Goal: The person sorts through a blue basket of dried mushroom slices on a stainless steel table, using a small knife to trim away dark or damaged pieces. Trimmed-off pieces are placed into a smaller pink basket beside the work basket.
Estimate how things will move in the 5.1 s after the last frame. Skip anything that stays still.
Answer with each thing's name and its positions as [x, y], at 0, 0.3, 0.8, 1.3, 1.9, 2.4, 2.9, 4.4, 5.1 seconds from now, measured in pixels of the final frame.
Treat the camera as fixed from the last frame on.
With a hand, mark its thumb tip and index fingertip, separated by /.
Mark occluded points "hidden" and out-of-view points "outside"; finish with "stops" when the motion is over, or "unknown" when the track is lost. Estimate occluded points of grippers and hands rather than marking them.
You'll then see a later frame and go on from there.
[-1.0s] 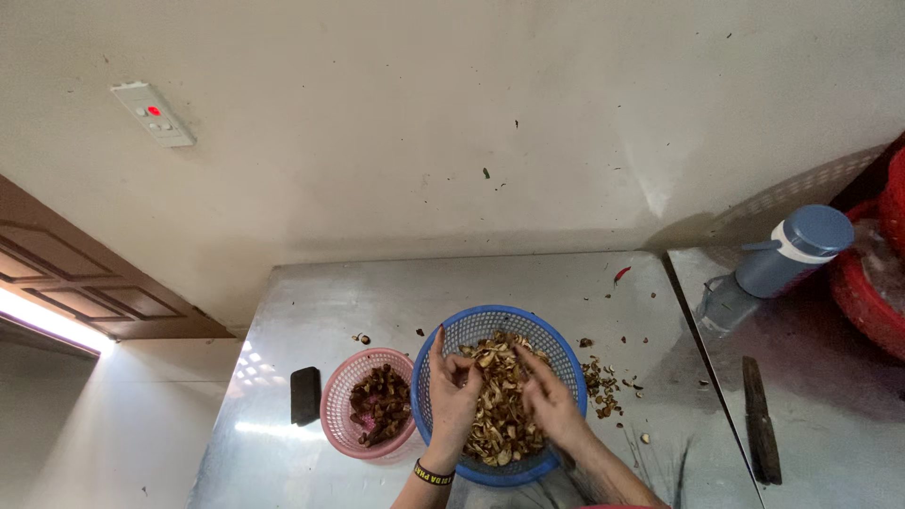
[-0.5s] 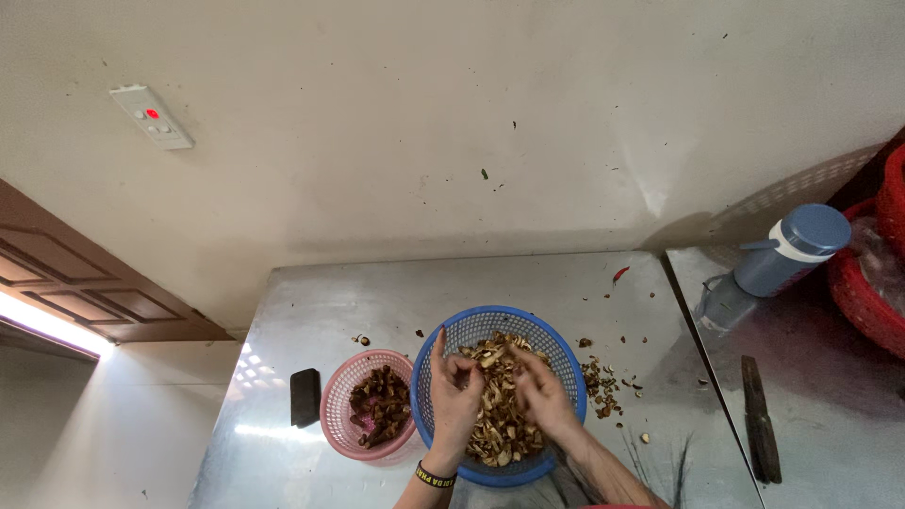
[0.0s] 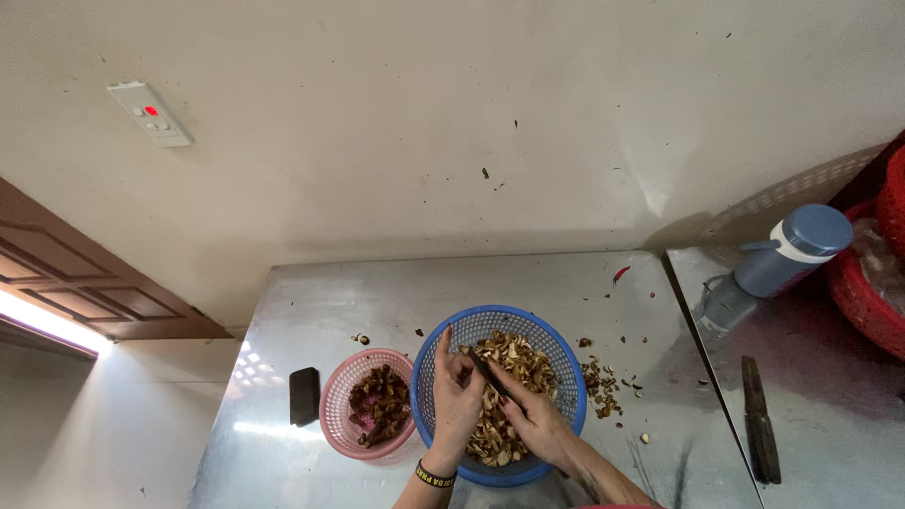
small dark-bladed knife: [509, 397] [513, 394] [517, 398] [513, 399] [547, 395] [515, 400] [523, 398] [532, 394] [495, 403]
left hand: [477, 370]/[444, 329] [485, 371]/[455, 333] [480, 372]/[450, 334] [485, 372]/[456, 336] [476, 372]/[456, 335] [487, 375]/[456, 334] [480, 377]/[450, 333] [354, 383]/[354, 378] [462, 375]/[467, 367]
right hand: [507, 404]/[495, 363] [504, 392]/[497, 363] [517, 399]/[505, 358] [504, 403]/[500, 365] [537, 373]/[528, 342] [509, 402]/[501, 366] [520, 394]/[509, 358] [518, 387]/[512, 354] [501, 398]/[482, 371]

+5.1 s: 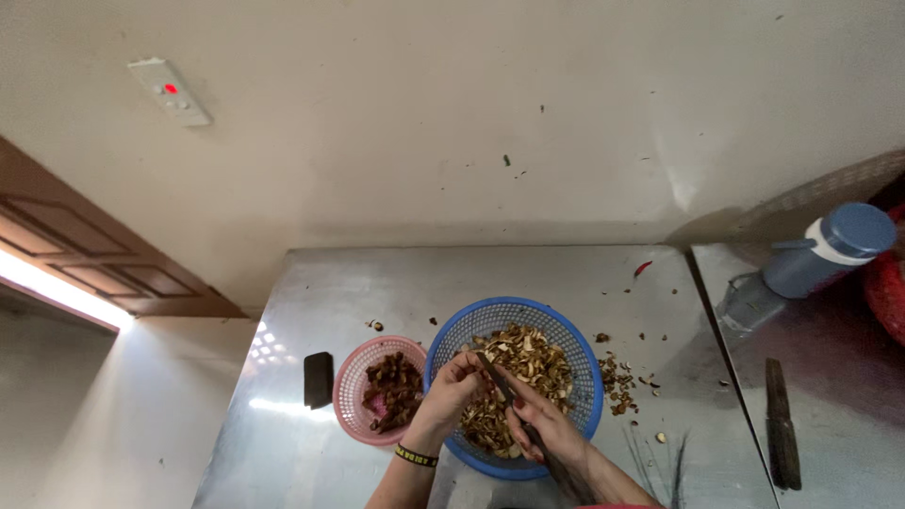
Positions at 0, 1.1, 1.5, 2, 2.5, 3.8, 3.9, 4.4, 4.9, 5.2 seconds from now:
small dark-bladed knife: [515, 403] [529, 399] [530, 399] [550, 398] [555, 392] [557, 396] [565, 394] [554, 394] [537, 393] [562, 392]
small brown dried mushroom piece: [479, 369] [496, 365] [499, 367] [505, 362] [505, 363] [510, 369] [502, 368] stops
left hand: [481, 373]/[486, 365] [506, 369]/[510, 362] [509, 370]/[513, 364] [503, 368]/[505, 367] [508, 371]/[507, 372] [512, 377]/[509, 377] [506, 375]/[504, 377] stops
right hand: [522, 398]/[501, 369] [522, 402]/[520, 366] [525, 404]/[523, 363] [544, 398]/[539, 355] [543, 386]/[535, 351] [550, 379]/[539, 353] [559, 387]/[556, 348] [543, 383]/[534, 353] [532, 397]/[524, 362] [551, 371]/[543, 344]

